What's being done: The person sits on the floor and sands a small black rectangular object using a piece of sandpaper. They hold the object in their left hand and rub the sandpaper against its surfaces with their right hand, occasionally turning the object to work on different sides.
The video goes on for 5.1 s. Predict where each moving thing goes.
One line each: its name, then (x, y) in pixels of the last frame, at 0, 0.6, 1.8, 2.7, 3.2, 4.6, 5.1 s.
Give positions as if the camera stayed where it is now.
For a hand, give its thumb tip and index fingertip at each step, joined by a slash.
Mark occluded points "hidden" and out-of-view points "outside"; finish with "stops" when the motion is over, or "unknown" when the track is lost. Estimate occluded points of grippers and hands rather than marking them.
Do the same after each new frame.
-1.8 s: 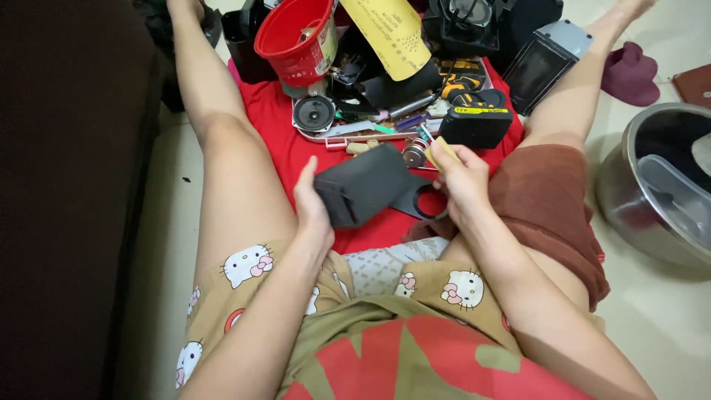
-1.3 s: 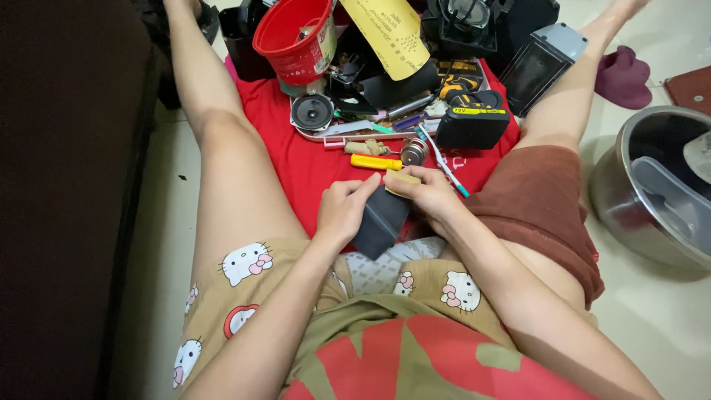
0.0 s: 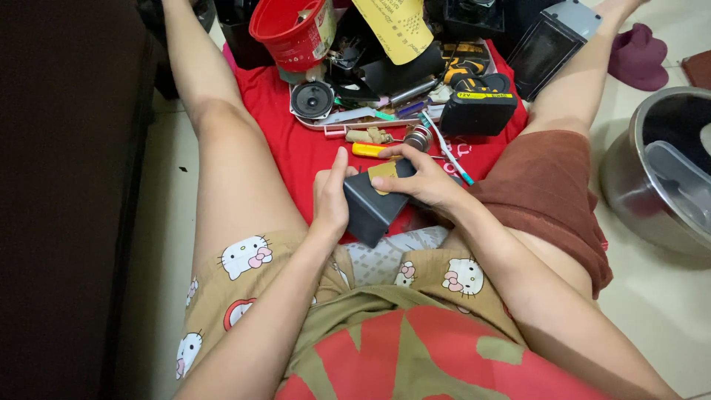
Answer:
black plastic speaker casing: (374, 204) (375, 199) (401, 194) (337, 173) stops
small piece of yellow sandpaper: (382, 174) (390, 168) hidden (385, 156) (383, 165) (381, 170) (376, 173)
left hand: (339, 148)/(354, 192) (338, 145)/(351, 187) (422, 227)/(401, 193) (298, 142)/(320, 160) (302, 146)/(321, 164) stops
right hand: (373, 185)/(381, 153) (380, 170)/(380, 157) (414, 144)/(413, 152) (388, 155)/(389, 143) (384, 165)/(387, 152) (380, 171)/(377, 156) (376, 175)/(374, 160)

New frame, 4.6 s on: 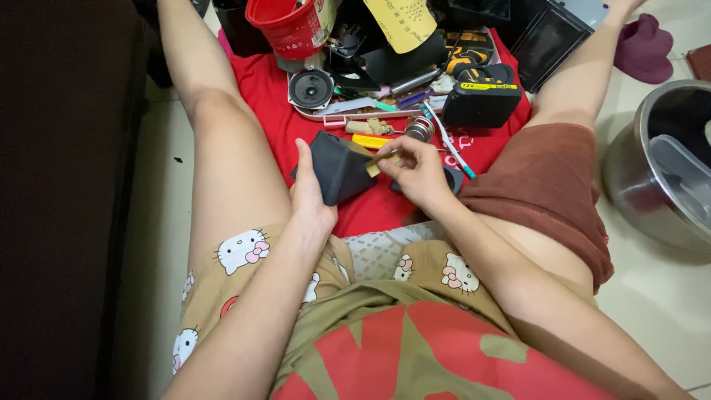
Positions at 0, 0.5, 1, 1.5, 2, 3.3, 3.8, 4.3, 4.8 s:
black plastic speaker casing: (340, 168) (339, 169) (337, 168) (337, 167) (343, 168) (375, 184) (375, 187) (366, 180) (370, 176)
small piece of yellow sandpaper: (380, 164) (376, 168) (356, 194) (356, 190) (384, 148) (391, 167) (387, 177) (382, 177) (393, 158)
left hand: (301, 136)/(320, 159) (301, 137)/(320, 159) (301, 135)/(321, 159) (300, 136)/(320, 158) (304, 136)/(322, 159) (345, 143)/(366, 178) (350, 143)/(368, 178) (342, 141)/(361, 162) (347, 136)/(360, 156)
right hand: (379, 166)/(377, 150) (376, 169)/(373, 154) (362, 195)/(354, 185) (360, 189)/(354, 178) (387, 152)/(381, 141) (392, 133)/(401, 158) (383, 146)/(399, 168) (367, 162)/(381, 166) (383, 143)/(387, 141)

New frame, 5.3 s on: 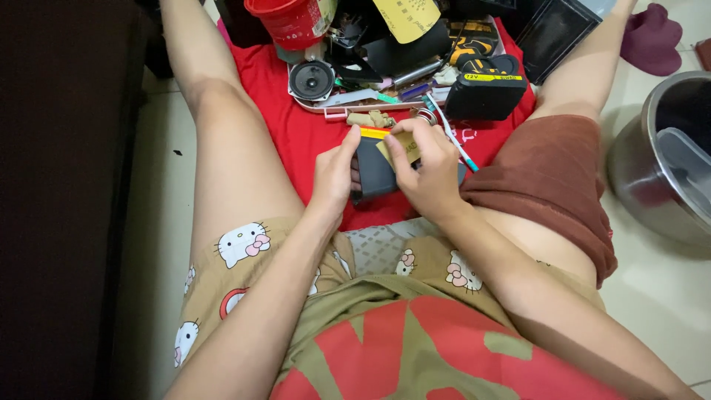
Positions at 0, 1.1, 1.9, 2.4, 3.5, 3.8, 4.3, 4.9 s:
black plastic speaker casing: (374, 171) (379, 172) (367, 177) (376, 176) (384, 179) (380, 180) (367, 185) (400, 181)
small piece of yellow sandpaper: (399, 148) (412, 143) (377, 165) (406, 143) (422, 132) (426, 129) (412, 134) (443, 150)
left hand: (355, 130)/(366, 152) (358, 134)/(369, 156) (350, 133)/(364, 156) (348, 132)/(358, 155) (332, 141)/(340, 159) (323, 153)/(335, 165) (314, 153)/(320, 175) (353, 145)/(359, 171)
right hand: (388, 135)/(392, 135) (399, 126)/(402, 127) (366, 153)/(368, 152) (392, 130)/(402, 125) (406, 145)/(405, 153) (426, 116)/(421, 128) (403, 122)/(404, 138) (443, 129)/(445, 137)

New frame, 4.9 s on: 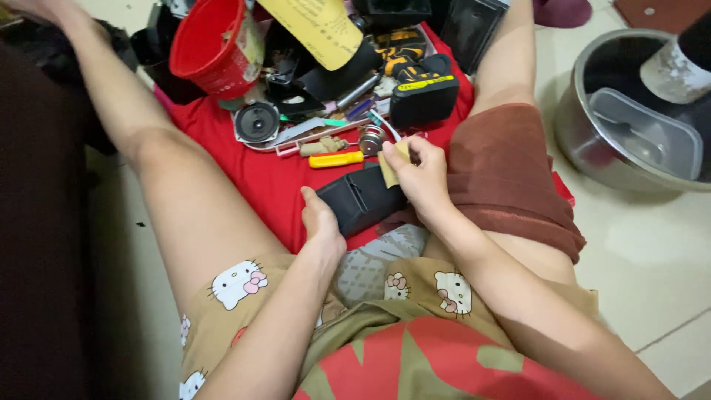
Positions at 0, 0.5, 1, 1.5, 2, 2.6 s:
black plastic speaker casing: (361, 198) (330, 205) (330, 204) (332, 210) (341, 205) (351, 213)
small piece of yellow sandpaper: (392, 162) (356, 185) (355, 182) (350, 209) (357, 185) (368, 195)
left hand: (305, 176)/(320, 196) (277, 189)/(296, 203) (277, 191)/(295, 205) (285, 192)/(300, 206) (297, 180)/(307, 197) (309, 194)/(312, 204)
right hand: (387, 142)/(391, 149) (353, 185)/(351, 170) (357, 189)/(357, 162) (354, 211)/(351, 196) (361, 186)/(360, 173) (371, 195)/(369, 187)

